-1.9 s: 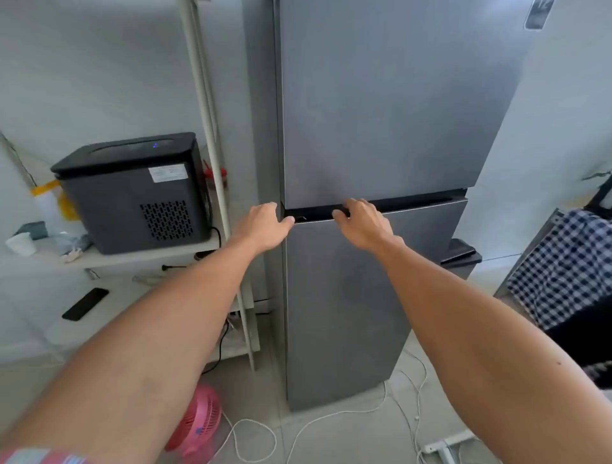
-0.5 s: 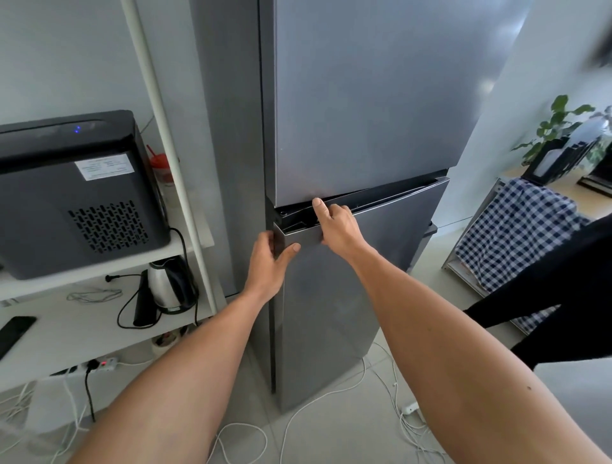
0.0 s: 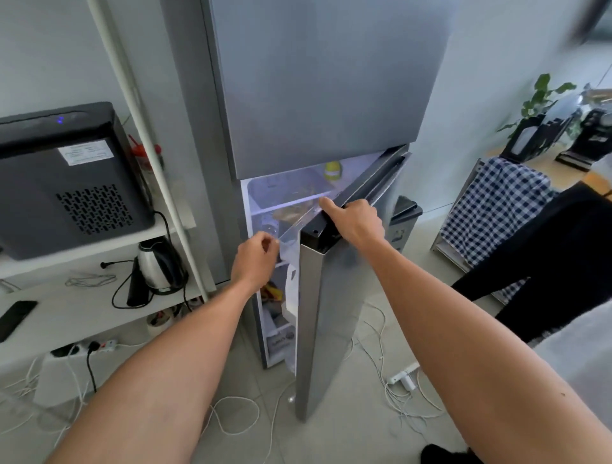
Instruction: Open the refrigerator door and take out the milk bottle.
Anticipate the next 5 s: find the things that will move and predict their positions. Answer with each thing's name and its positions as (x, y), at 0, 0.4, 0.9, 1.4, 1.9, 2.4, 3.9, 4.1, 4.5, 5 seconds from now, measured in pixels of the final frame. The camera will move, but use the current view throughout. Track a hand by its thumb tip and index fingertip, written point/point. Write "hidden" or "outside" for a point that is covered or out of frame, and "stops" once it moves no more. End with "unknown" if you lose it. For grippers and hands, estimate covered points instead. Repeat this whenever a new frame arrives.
gray lower refrigerator door: (341, 282) (424, 315) (449, 303) (428, 277) (411, 266) (409, 276) (285, 276) (292, 266) (307, 256) (289, 267)
white plastic milk bottle: hidden hidden (415, 327) (415, 327) (411, 322) (369, 310) (200, 253) (198, 246) (210, 240) (222, 237)
blue bottle cap: hidden hidden (432, 294) (432, 294) (418, 292) (362, 268) (184, 201) (181, 193) (194, 188) (204, 179)
left hand: (276, 238)/(276, 248) (361, 273)/(356, 265) (432, 291)/(412, 291) (408, 275)/(397, 282) (405, 304)/(416, 320) (349, 276)/(361, 291) (179, 213)/(177, 237) (176, 207)/(171, 229) (183, 204)/(178, 225) (198, 195)/(199, 216)
right hand: (324, 197)/(342, 225) (405, 228)/(422, 244) (499, 242)/(497, 256) (516, 239)/(527, 268) (506, 239)/(523, 268) (504, 239)/(516, 268) (269, 221)/(268, 194) (264, 217)/(261, 187) (266, 222)/(257, 189) (254, 227)/(249, 257)

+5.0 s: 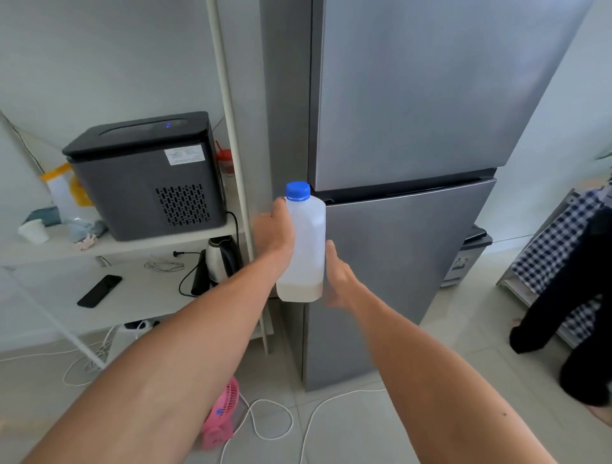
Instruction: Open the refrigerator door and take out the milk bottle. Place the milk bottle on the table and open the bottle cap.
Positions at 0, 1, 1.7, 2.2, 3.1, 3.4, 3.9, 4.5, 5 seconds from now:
white plastic milk bottle: (302, 247) (472, 347) hidden hidden hidden hidden hidden hidden hidden
blue bottle cap: (297, 190) (515, 269) hidden hidden hidden hidden hidden hidden hidden
left hand: (283, 203)/(281, 223) (483, 272)/(466, 302) unknown
right hand: (327, 240)/(315, 267) (520, 362)/(466, 360) unknown

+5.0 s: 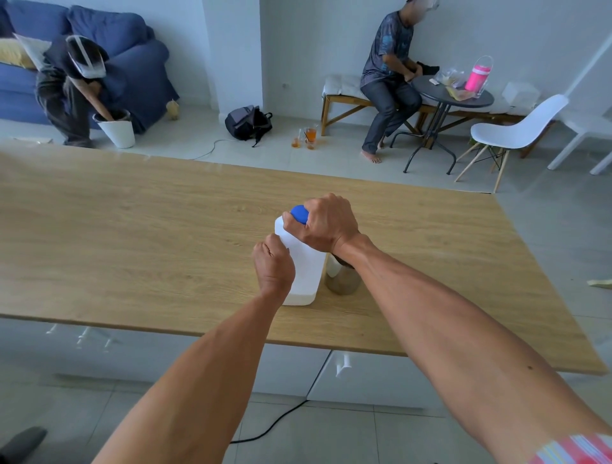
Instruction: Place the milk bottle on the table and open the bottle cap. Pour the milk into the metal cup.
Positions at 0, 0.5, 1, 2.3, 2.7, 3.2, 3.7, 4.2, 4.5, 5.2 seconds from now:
white plastic milk bottle: (302, 260) (302, 259) (302, 258) (302, 261) (302, 261) (301, 258) (302, 258) (303, 259) (303, 263) (292, 274)
blue bottle cap: (300, 213) (301, 213) (301, 214) (337, 210) (343, 286) (344, 309) stops
left hand: (275, 242)/(278, 257) (275, 240)/(278, 256) (274, 240)/(277, 256) (271, 241)/(278, 254) (275, 241)/(274, 253) (274, 240)/(275, 252) (273, 238)/(278, 251) (275, 234)/(279, 251) (295, 202)/(279, 235) (315, 225)/(304, 243)
right hand: (287, 213)/(320, 223) (288, 212)/(320, 221) (289, 213)/(317, 220) (321, 220)/(334, 200) (335, 296)/(340, 283) (332, 317)/(342, 308) (383, 259)/(379, 252) (366, 277)/(360, 284) (362, 280)/(352, 281) (363, 277)/(356, 277)

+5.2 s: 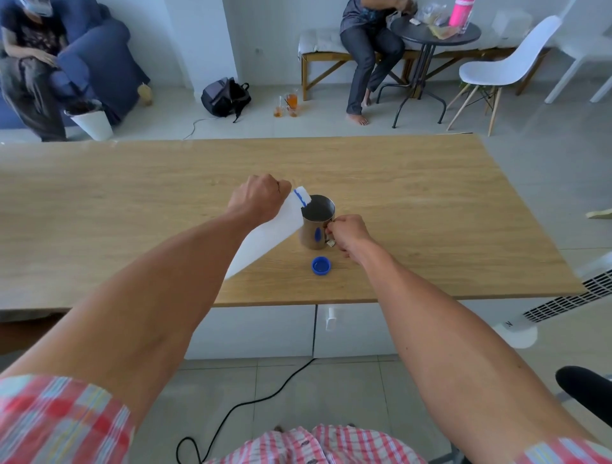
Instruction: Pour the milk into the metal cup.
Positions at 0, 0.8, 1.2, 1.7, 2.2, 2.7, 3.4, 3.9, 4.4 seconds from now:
left hand: (276, 183)/(267, 202) (287, 188)/(277, 204) (289, 189)/(281, 203) stops

